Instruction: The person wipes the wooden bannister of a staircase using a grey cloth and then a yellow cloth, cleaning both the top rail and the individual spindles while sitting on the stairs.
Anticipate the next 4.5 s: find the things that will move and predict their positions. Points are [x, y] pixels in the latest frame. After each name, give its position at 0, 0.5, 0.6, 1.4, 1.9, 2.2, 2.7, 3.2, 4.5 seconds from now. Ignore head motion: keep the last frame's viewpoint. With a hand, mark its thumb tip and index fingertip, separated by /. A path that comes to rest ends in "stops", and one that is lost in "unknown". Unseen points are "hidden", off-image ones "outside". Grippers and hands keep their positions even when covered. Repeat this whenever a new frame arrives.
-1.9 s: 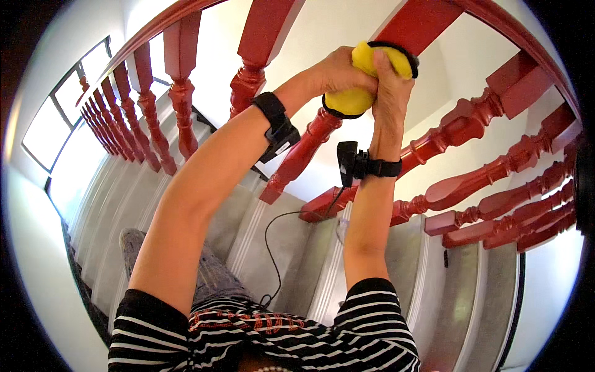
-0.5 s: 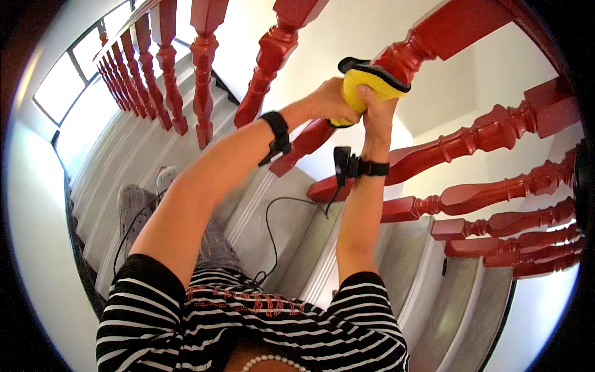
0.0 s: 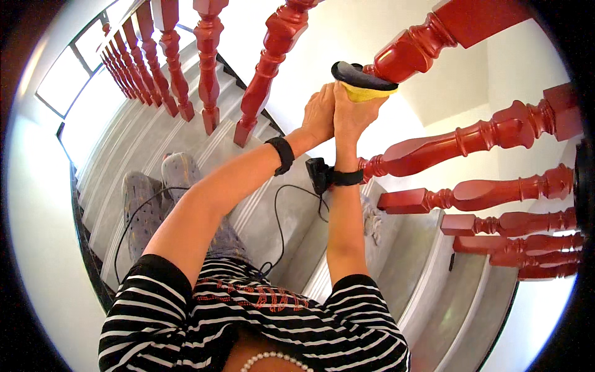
yellow and grey cleaning cloth: [364, 83] [344, 105] [345, 105] [388, 78] [377, 101] [423, 80] [424, 45] [406, 78] [420, 54]
left hand: [344, 112]/[339, 88] [338, 134]/[329, 103] [335, 135]/[323, 108] [370, 76]/[373, 66] [352, 106]/[365, 89] [405, 66]/[413, 43] [414, 39]/[416, 27] [396, 79]/[404, 43] [406, 43]/[408, 29]
right hand: [338, 81]/[382, 78] [327, 109]/[344, 92] [323, 107]/[346, 93] [378, 75]/[394, 65] [358, 91]/[368, 80] [421, 69]/[427, 63] [415, 30]/[423, 24] [391, 56]/[412, 50] [426, 35]/[433, 24]

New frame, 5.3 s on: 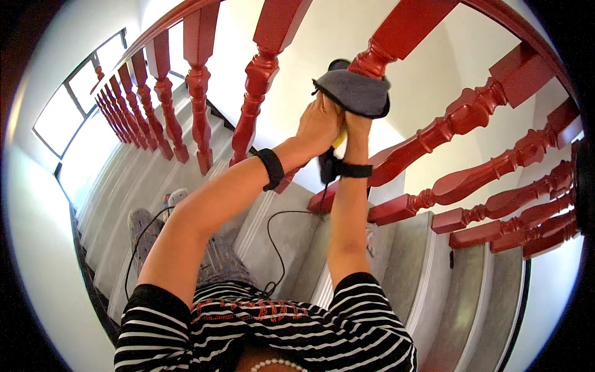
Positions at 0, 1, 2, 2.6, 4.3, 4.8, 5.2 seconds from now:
yellow and grey cleaning cloth: [351, 95] [329, 124] [313, 151] [298, 164] [298, 176] [290, 197] [291, 181]
left hand: [340, 116]/[331, 96] [325, 142]/[318, 129] [310, 167]/[302, 150] [293, 174]/[289, 159] [292, 187]/[290, 176] [275, 208]/[274, 183] [289, 185]/[285, 170]
right hand: [338, 90]/[354, 78] [316, 118]/[328, 104] [290, 149]/[309, 138] [283, 163]/[297, 154] [303, 162]/[292, 162] [293, 186]/[303, 178] [288, 179]/[291, 170]

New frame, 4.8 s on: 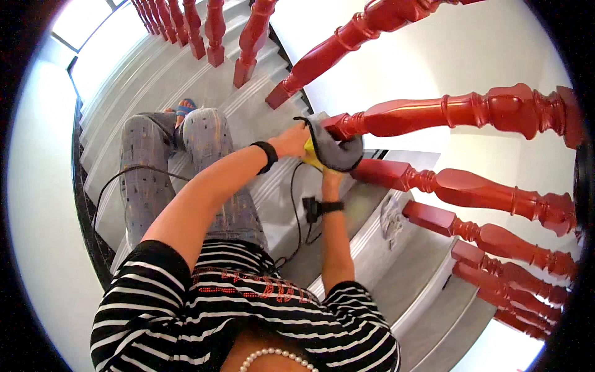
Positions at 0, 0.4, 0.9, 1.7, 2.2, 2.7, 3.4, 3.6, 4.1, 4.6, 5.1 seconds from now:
yellow and grey cleaning cloth: [329, 147] [338, 129] [318, 144] [350, 189] [452, 234] [566, 226] hidden hidden hidden [562, 209] [562, 202]
left hand: [306, 151]/[314, 122] [333, 133]/[335, 113] [307, 142]/[311, 128] [322, 169]/[331, 148] [459, 214]/[490, 190] unknown
right hand: [341, 138]/[354, 133] [335, 126]/[341, 116] [317, 136]/[321, 129] [354, 184]/[370, 173] [448, 238]/[456, 227] [563, 252]/[566, 247] unknown

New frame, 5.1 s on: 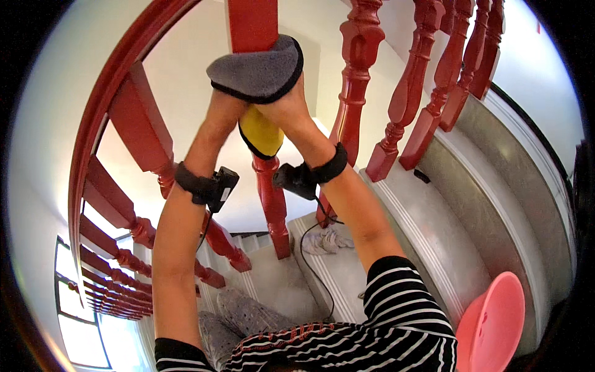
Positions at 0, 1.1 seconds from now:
yellow and grey cleaning cloth: [258, 86] [272, 145]
left hand: [261, 81]/[259, 64] [287, 167]/[265, 146]
right hand: [235, 88]/[256, 51] [252, 159]/[266, 122]

